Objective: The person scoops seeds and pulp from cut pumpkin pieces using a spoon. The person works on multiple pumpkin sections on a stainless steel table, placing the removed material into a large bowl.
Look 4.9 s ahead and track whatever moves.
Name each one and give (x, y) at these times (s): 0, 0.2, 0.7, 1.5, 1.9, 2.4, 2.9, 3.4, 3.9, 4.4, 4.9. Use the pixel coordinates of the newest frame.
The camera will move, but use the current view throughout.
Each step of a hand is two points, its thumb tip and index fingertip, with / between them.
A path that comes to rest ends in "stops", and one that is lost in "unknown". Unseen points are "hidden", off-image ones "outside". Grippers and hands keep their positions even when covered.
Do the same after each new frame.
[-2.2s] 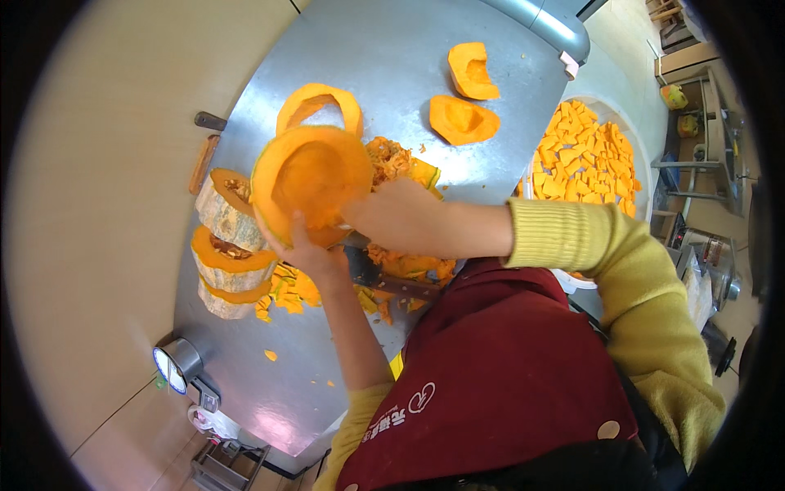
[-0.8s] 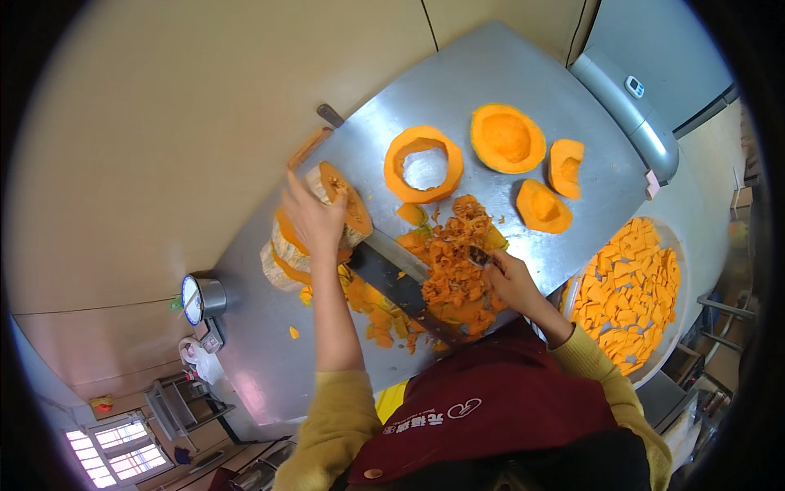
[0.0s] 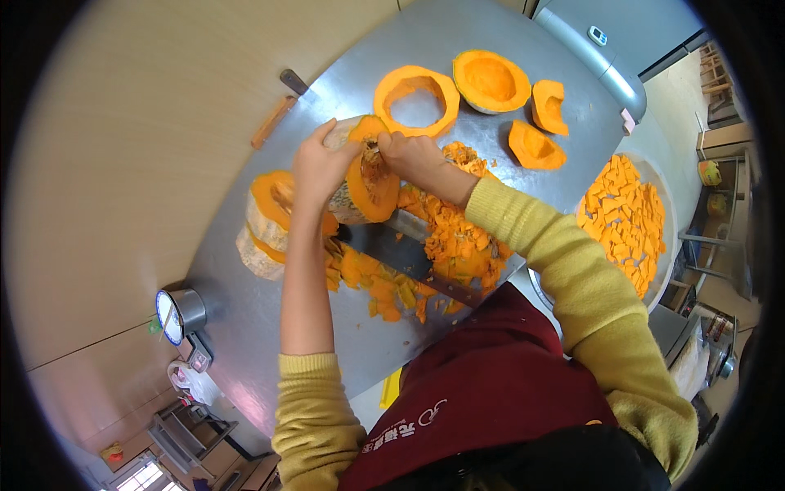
thick pumpkin ring with pale rind: (362, 172) (372, 175) (375, 177) (383, 177) (384, 178) (383, 178) (388, 166) (384, 181) (383, 174) stops
metal spoon: (372, 142) (390, 168) (383, 157) (378, 170) (383, 201) (382, 205) (379, 187) (393, 197) (380, 159) (366, 178) (370, 187)
left hand: (356, 142)/(332, 121) (373, 154)/(350, 129) (373, 164)/(352, 136) (373, 165)/(354, 135) (367, 167)/(348, 137) (368, 171)/(349, 144) (369, 182)/(351, 150) (365, 211)/(330, 172) (369, 170)/(334, 138) (373, 171)/(326, 150) (376, 178)/(328, 161)
right hand: (390, 150)/(393, 148) (398, 187)/(402, 177) (400, 173)/(403, 165) (388, 180)/(392, 180) (400, 218)/(401, 215) (401, 226)/(398, 222) (393, 199)/(398, 204) (404, 218)/(407, 209) (400, 172)/(403, 170) (381, 208)/(381, 209) (396, 190)/(400, 190)

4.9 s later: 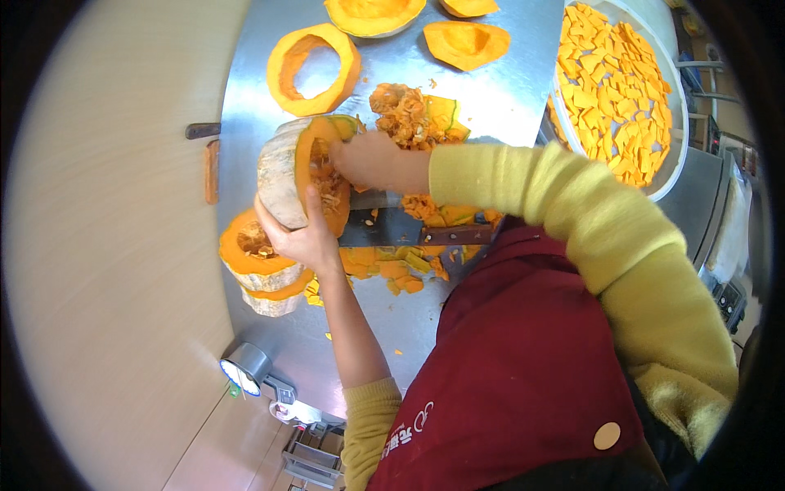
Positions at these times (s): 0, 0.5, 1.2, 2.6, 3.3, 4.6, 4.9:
thick pumpkin ring with pale rind: (303, 176) (302, 176) (305, 173) (292, 155) (292, 170) stops
metal spoon: (324, 180) (334, 187) (335, 185) (320, 158) (349, 198) (339, 182) (349, 187)
left hand: (311, 182)/(262, 191) (303, 186)/(258, 191) (309, 185)/(261, 191) (290, 158)/(251, 155) (291, 181)/(255, 192) (297, 178)/(259, 192) (290, 187)/(258, 198)
right hand: (348, 170)/(353, 165) (362, 200)/(367, 198) (357, 193)/(361, 190) (355, 163)/(356, 154) (356, 211)/(361, 215) (353, 199)/(358, 196) (358, 198)/(366, 201)

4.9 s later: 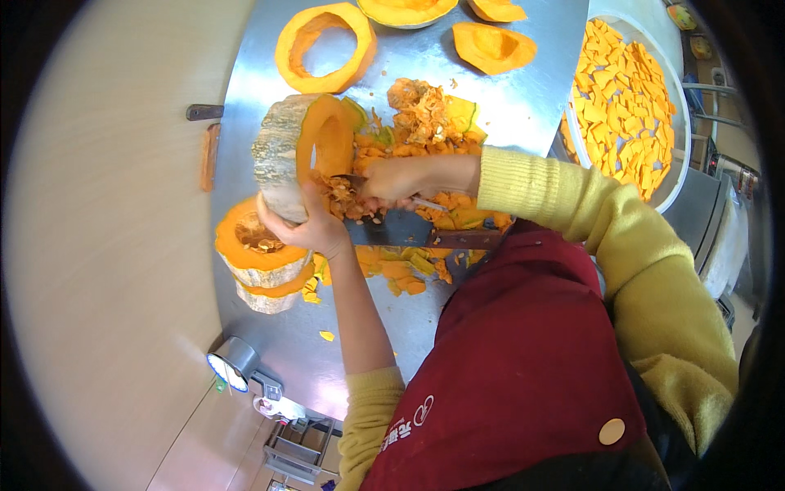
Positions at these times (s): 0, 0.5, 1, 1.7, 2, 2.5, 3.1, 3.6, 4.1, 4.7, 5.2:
thick pumpkin ring with pale rind: (303, 157) (305, 165) (303, 141) (303, 148) (304, 143) (300, 142) (299, 149) (302, 145) (299, 147) (306, 117) (319, 108)
metal spoon: (358, 183) (325, 177) (324, 157) (322, 130) (333, 158) (333, 160) (332, 163) (353, 172) (339, 182) (337, 120) (340, 79)
left hand: (298, 179)/(262, 188) (302, 176)/(253, 169) (307, 137)/(266, 138) (305, 158)/(269, 159) (308, 149)/(269, 155) (307, 147)/(270, 151) (302, 165)/(270, 170) (305, 157)/(265, 164) (303, 157)/(266, 163) (317, 132)/(260, 139) (562, 229)/(547, 210)
right hand: (367, 194)/(374, 198) (343, 192)/(338, 180) (340, 149)/(345, 146) (360, 143)/(361, 140) (360, 167)/(366, 166) (339, 152)/(343, 148) (356, 170)/(358, 170) (369, 177)/(371, 178) (356, 180)/(362, 185) (351, 127)/(357, 122) (340, 90)/(346, 88)

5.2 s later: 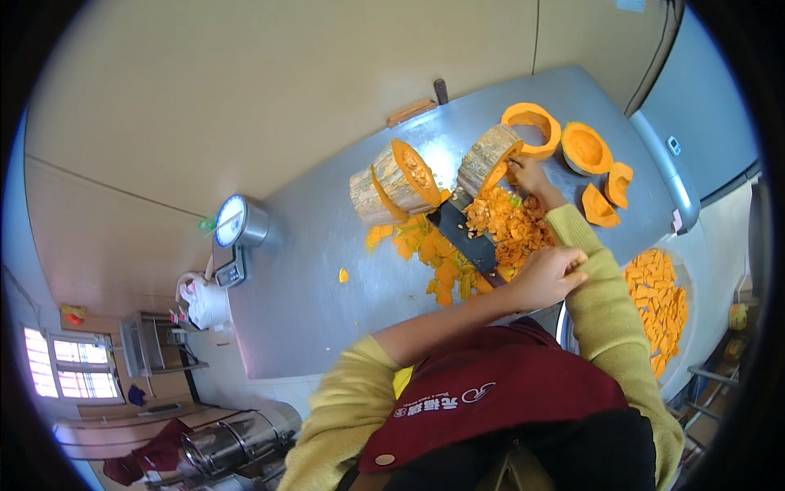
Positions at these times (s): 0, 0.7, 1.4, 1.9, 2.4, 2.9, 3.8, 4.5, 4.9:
thick pumpkin ring with pale rind: (489, 161) (492, 159) (473, 165) (467, 165) (459, 163) (453, 167) (457, 165) (452, 158) (445, 160)
metal spoon: (514, 160) (506, 176) (481, 195) (472, 190) (467, 191) (462, 192) (473, 184) (507, 189) (491, 174)
left hand: (585, 282)/(582, 272) (504, 170)/(493, 121) (510, 149)/(494, 124) (503, 149)/(485, 126) (487, 154)/(471, 128) (476, 162)/(459, 137) (482, 158)/(465, 136) (473, 155)/(451, 133) (479, 150)/(467, 119)
right hand: (509, 164)/(511, 167) (512, 187)/(510, 183) (488, 212)/(491, 213) (481, 205)/(480, 208) (464, 202)/(463, 202) (467, 209)/(467, 209) (485, 198)/(486, 202) (518, 200)/(519, 200) (497, 188)/(500, 175)

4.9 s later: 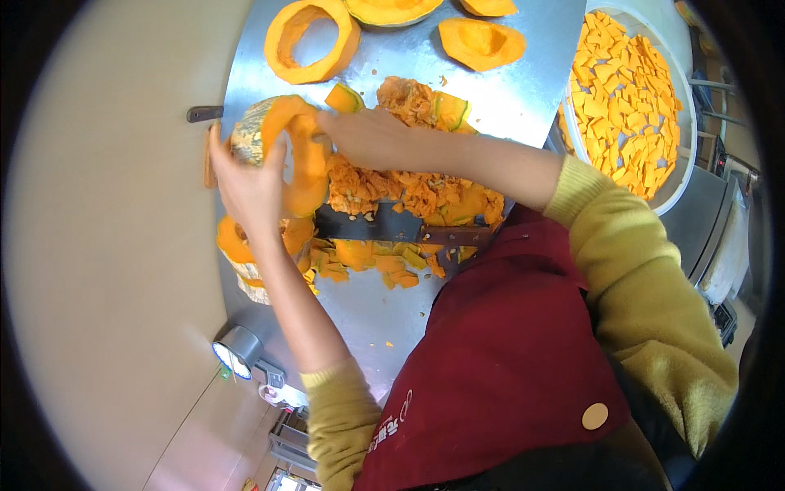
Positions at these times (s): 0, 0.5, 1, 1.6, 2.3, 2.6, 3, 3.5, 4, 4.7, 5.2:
thick pumpkin ring with pale rind: (281, 153) (282, 131) (283, 143) (286, 144) (285, 145) (283, 137) (283, 131) (285, 130) (283, 122) (284, 129) (288, 116)
metal spoon: (321, 137) (311, 149) (302, 159) (318, 180) (344, 154) (326, 161) (341, 136) (317, 153) (315, 157) (312, 161) (320, 117)
left hand: (278, 146)/(234, 133) (272, 106)/(235, 109) (276, 132)/(235, 135) (278, 138)/(236, 142) (269, 146)/(238, 145) (260, 125)/(236, 128) (260, 107)/(237, 112) (261, 102)/(235, 111) (265, 86)/(239, 96) (269, 97)/(240, 108) (270, 63)/(246, 77)
right hand: (342, 142)/(332, 125) (310, 149)/(309, 142) (326, 168)/(318, 156) (336, 180)/(326, 168) (313, 151)/(323, 149) (295, 149)/(299, 147) (319, 149)/(308, 131) (333, 163)/(322, 147) (305, 121)/(301, 114) (335, 161)/(331, 156) (340, 122)/(335, 116)

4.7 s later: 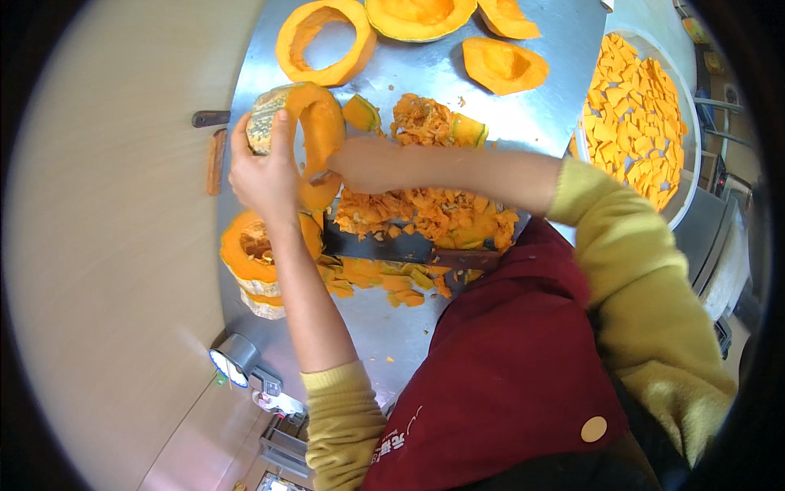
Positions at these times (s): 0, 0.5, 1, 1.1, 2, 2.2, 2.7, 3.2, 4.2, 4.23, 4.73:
thick pumpkin ring with pale rind: (297, 144) (301, 128) (300, 119) (302, 120) (299, 114) (299, 114) (307, 113) (307, 117) (300, 151) (300, 153) (262, 179)
metal spoon: (321, 176) (333, 131) (305, 90) (292, 85) (295, 100) (298, 99) (314, 107) (330, 115) (348, 173) (353, 174) (347, 131)
left hand: (284, 109)/(251, 117) (284, 72)/(257, 83) (286, 61)/(271, 82) (287, 60)/(272, 79) (282, 58)/(262, 77) (280, 61)/(262, 80) (288, 62)/(267, 78) (289, 62)/(268, 80) (291, 134)/(250, 128) (291, 137)/(249, 131) (229, 202)/(215, 193)
right hand: (346, 177)/(341, 171) (354, 138)/(349, 131) (338, 112)/(342, 108) (321, 90)/(326, 87) (332, 105)/(332, 103) (325, 104)/(320, 102) (319, 115)/(319, 109) (353, 123)/(358, 117) (320, 186)/(336, 191) (323, 183)/(339, 188) (375, 135)/(372, 127)

